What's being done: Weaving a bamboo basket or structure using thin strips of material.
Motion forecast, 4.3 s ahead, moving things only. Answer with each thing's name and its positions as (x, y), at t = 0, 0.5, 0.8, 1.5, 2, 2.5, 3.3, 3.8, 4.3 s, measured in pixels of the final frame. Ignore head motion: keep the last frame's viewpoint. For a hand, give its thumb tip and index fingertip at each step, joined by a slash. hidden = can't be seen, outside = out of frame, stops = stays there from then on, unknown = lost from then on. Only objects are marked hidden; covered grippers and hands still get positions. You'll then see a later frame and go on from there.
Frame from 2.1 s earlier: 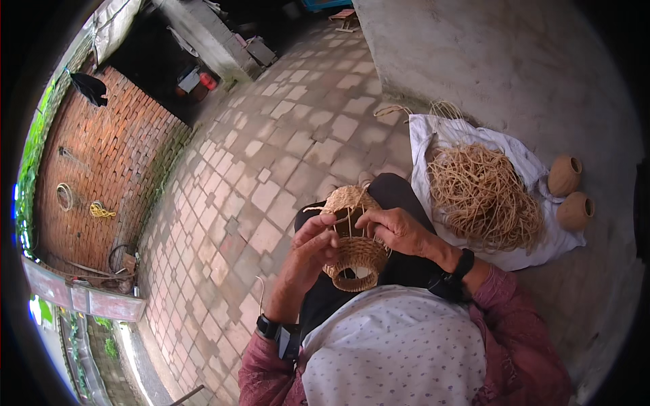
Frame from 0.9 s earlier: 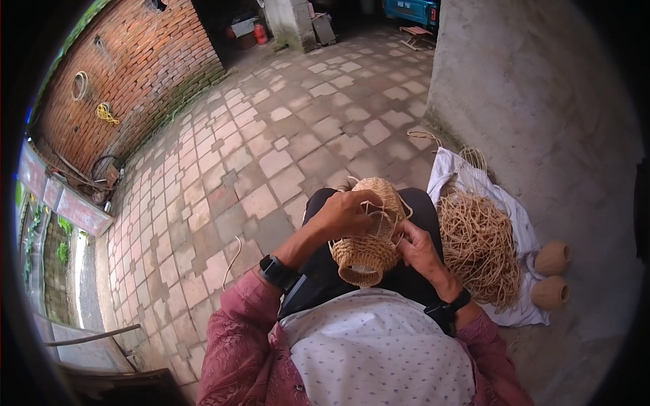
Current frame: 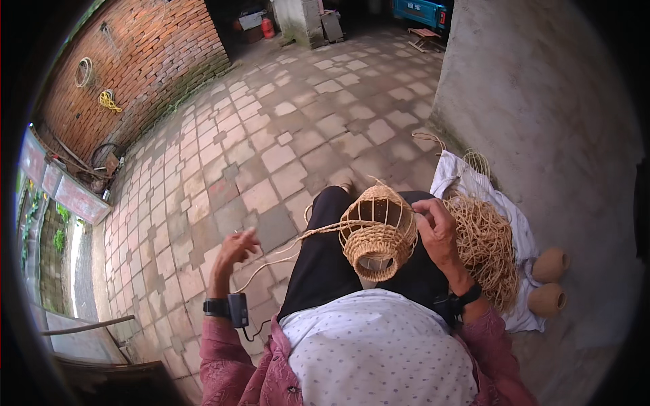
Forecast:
long straw weaving strand: (297, 240) (312, 225) (323, 209) (329, 203) (326, 203) (329, 201) (324, 203) (324, 203) (312, 229)
left hand: (254, 231)/(258, 243) (342, 223)/(346, 218) (348, 218)/(356, 221) (358, 228)/(356, 217) (351, 215)/(349, 222) (358, 221)/(352, 212) (349, 222)/(347, 219) (341, 220)/(341, 215) (268, 252)/(266, 248)
right hand: (419, 216)/(416, 207) (377, 212)/(377, 209) (386, 216)/(389, 218) (393, 216)/(395, 220) (405, 215)/(407, 220) stops

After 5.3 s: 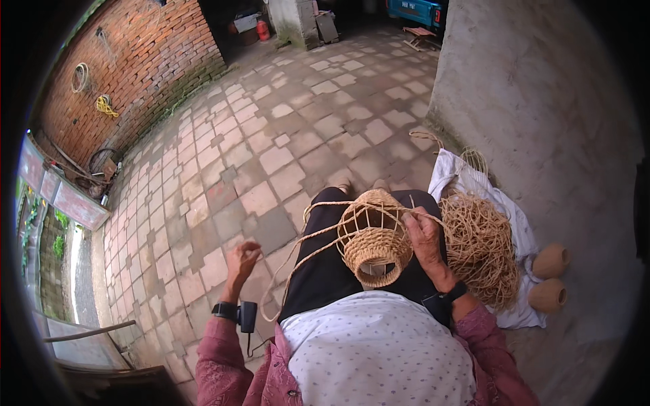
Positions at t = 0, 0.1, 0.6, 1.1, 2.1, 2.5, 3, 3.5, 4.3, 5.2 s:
partly woven straw basket: (375, 238) (371, 238) (373, 237) (375, 238) (379, 229) (381, 228) (385, 221) (390, 216) (382, 226) (383, 225)
long straw weaving strand: (301, 241) (304, 236) (265, 264) (298, 231) (345, 207) (353, 222) (351, 200) (279, 262) (296, 276) (337, 249)
left hand: (259, 253)/(258, 249) (298, 232)/(299, 231) (216, 271)/(217, 273) (293, 228)/(295, 232) (340, 216)/(340, 214) (349, 230)/(347, 228) (350, 210)/(347, 203) (206, 312)/(205, 310) (246, 319)/(252, 324) (330, 260)/(329, 260)
right hand: (406, 215)/(406, 220) (403, 216)/(401, 220) (404, 215)/(404, 219) (392, 208)/(387, 206) (415, 203)/(411, 200) (417, 203)/(413, 200) (424, 196)/(419, 195) (431, 193)/(426, 192) (424, 199)/(419, 197) (421, 197)/(418, 196)

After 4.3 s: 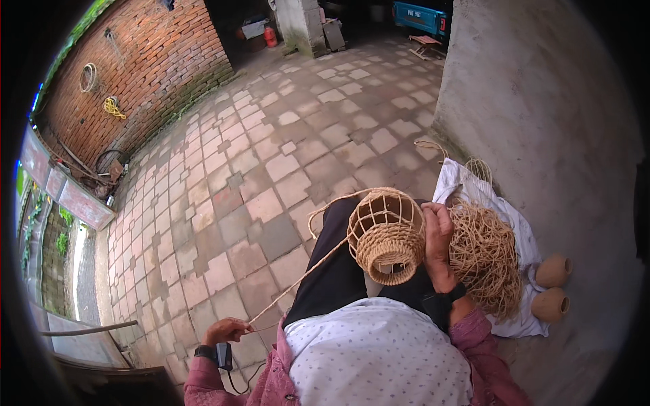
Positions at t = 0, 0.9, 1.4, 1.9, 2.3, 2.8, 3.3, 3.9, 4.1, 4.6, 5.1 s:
partly woven straw basket: (387, 234) (388, 233) (381, 234) (380, 242) stops
long straw weaving strand: (300, 281) (342, 256) (329, 242) (364, 223) (367, 235) (365, 241) (372, 236) (357, 227) (355, 226) (366, 228) (370, 235)
left hand: (249, 321)/(254, 327) (335, 267)/(334, 266) (316, 246)/(316, 245) (349, 225)/(356, 217) (366, 230)/(366, 223) (361, 230)/(359, 220) (372, 233)/(375, 222) (347, 239)/(347, 227) (335, 236)/(333, 233) (349, 203)/(349, 201) (344, 225)/(345, 209)
right hand: (429, 209)/(424, 207) (426, 207)/(423, 205) (419, 209)/(415, 207) (395, 225)/(389, 225) (395, 240)/(384, 239) (393, 240)/(382, 239) (388, 246)/(383, 243) (390, 236)/(383, 232) (389, 233)/(383, 230) (386, 243)/(393, 238) (397, 242)/(399, 243)

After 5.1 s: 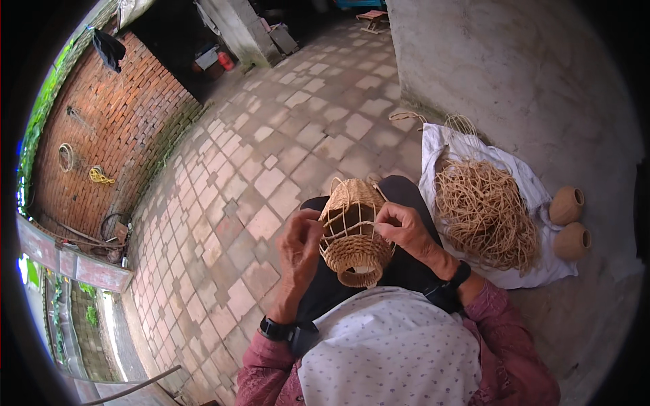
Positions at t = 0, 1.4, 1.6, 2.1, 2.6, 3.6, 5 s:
long straw weaving strand: (347, 229) (344, 218) (352, 215) (349, 216) (343, 221) (316, 227) (324, 218)
left hand: (319, 227)/(316, 212) (330, 225)/(333, 222) (341, 221)/(341, 221) (340, 227)/(340, 218) (325, 233)/(322, 225) (324, 229)/(332, 227) (307, 235)/(309, 218)
right hand: (378, 228)/(381, 229) (371, 216)/(378, 219) (371, 216)/(379, 221) (373, 216)/(381, 220) (373, 215)/(381, 220) (366, 195)/(364, 191) (378, 206)/(375, 205)

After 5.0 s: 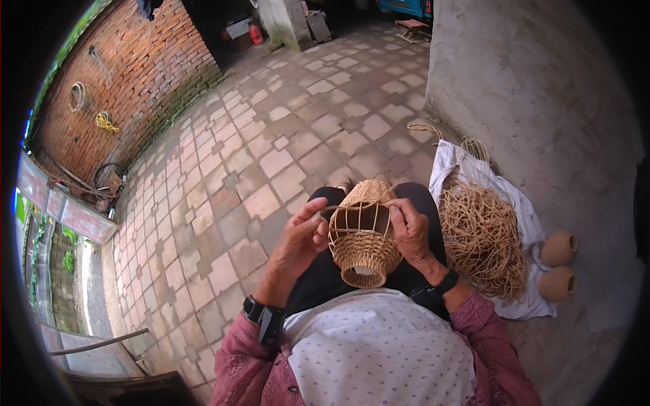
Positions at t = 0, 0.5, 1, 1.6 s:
long straw weaving strand: (340, 207) (328, 190) (361, 193) (305, 233)
left hand: (319, 221)/(324, 204) (328, 203)/(333, 205) (356, 211)/(357, 207) (262, 231)/(267, 220)
right hand: (393, 207)/(390, 205) (395, 208)/(392, 206) (403, 212)/(398, 211) (410, 210)/(405, 208)

